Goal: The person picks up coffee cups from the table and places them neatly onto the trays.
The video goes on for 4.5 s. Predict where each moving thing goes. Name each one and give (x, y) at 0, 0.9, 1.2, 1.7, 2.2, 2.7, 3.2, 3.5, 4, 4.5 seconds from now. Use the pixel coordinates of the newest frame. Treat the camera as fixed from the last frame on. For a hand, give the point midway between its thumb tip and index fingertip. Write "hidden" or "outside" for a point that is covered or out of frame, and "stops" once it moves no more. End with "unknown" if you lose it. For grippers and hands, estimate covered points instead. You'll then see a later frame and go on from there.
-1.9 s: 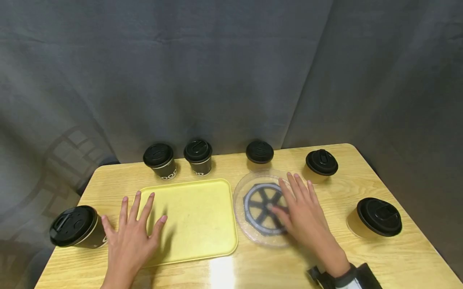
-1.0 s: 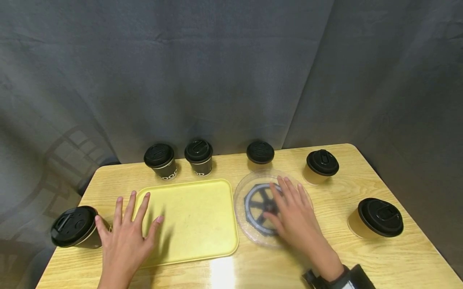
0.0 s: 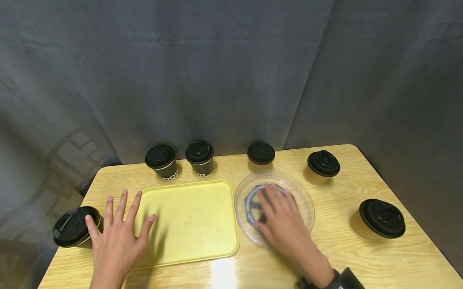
left hand: (146, 205) (135, 206) (132, 206) unknown
right hand: (258, 210) (247, 218) (243, 221) (236, 228) (233, 234) (227, 238) (224, 242) (223, 243) (222, 245) (222, 247)

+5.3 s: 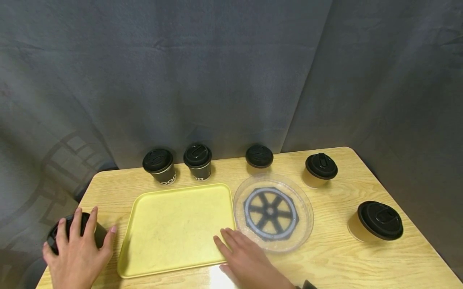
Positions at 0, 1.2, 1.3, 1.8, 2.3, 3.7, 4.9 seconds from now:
left hand: (102, 218) (99, 226) (99, 226) (96, 226) (94, 224) (93, 225) (94, 220)
right hand: (218, 255) (226, 264) (224, 265) stops

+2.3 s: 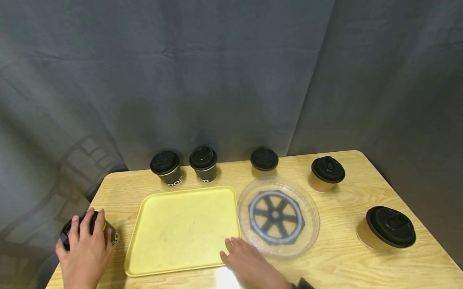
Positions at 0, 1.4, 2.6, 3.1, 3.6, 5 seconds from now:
black paper coffee cup with black lid: (90, 233) (89, 233) (93, 228) (91, 224) (91, 221) (89, 216)
left hand: (102, 222) (101, 223) (102, 218) (102, 213) (101, 210) (98, 204)

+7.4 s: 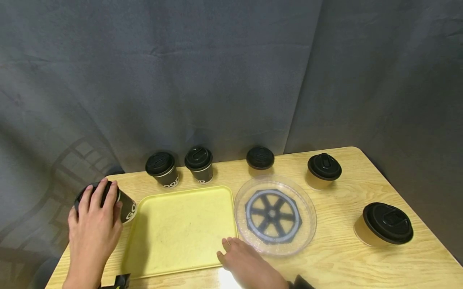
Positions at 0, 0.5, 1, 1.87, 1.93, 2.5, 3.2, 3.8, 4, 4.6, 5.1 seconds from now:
black paper coffee cup with black lid: (106, 204) (109, 202) (111, 201) (119, 200) (119, 200) (124, 199) (128, 199) (130, 200) (131, 200) (133, 201) (135, 201)
left hand: (116, 193) (119, 192) (122, 191) (129, 190) (130, 190) (135, 190) (139, 191) (141, 191) (141, 192) (143, 192) (145, 193)

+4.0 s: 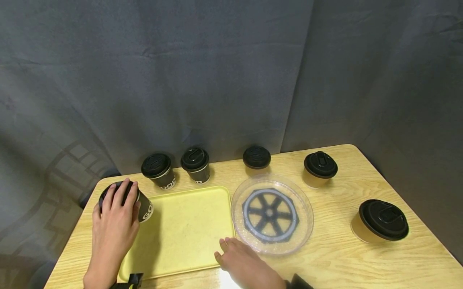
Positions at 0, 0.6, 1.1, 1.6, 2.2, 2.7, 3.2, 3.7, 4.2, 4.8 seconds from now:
black paper coffee cup with black lid: (127, 202) (129, 203) (130, 203) (133, 203) (135, 203) (137, 204) (139, 205) (141, 204) stops
left hand: (137, 194) (139, 194) (141, 195) (143, 195) (146, 196) (149, 198) (153, 198) (155, 199) stops

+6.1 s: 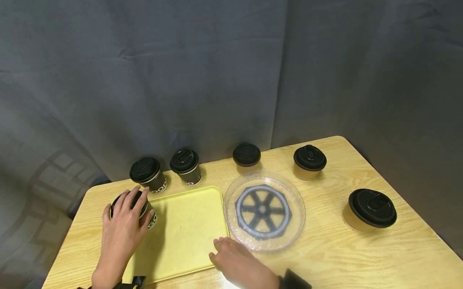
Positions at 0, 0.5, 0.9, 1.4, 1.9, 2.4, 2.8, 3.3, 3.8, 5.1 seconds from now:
left hand: (150, 202) (154, 198) (153, 196) (153, 192) (148, 184) (146, 181) (147, 175) (149, 172) (149, 170) (153, 165)

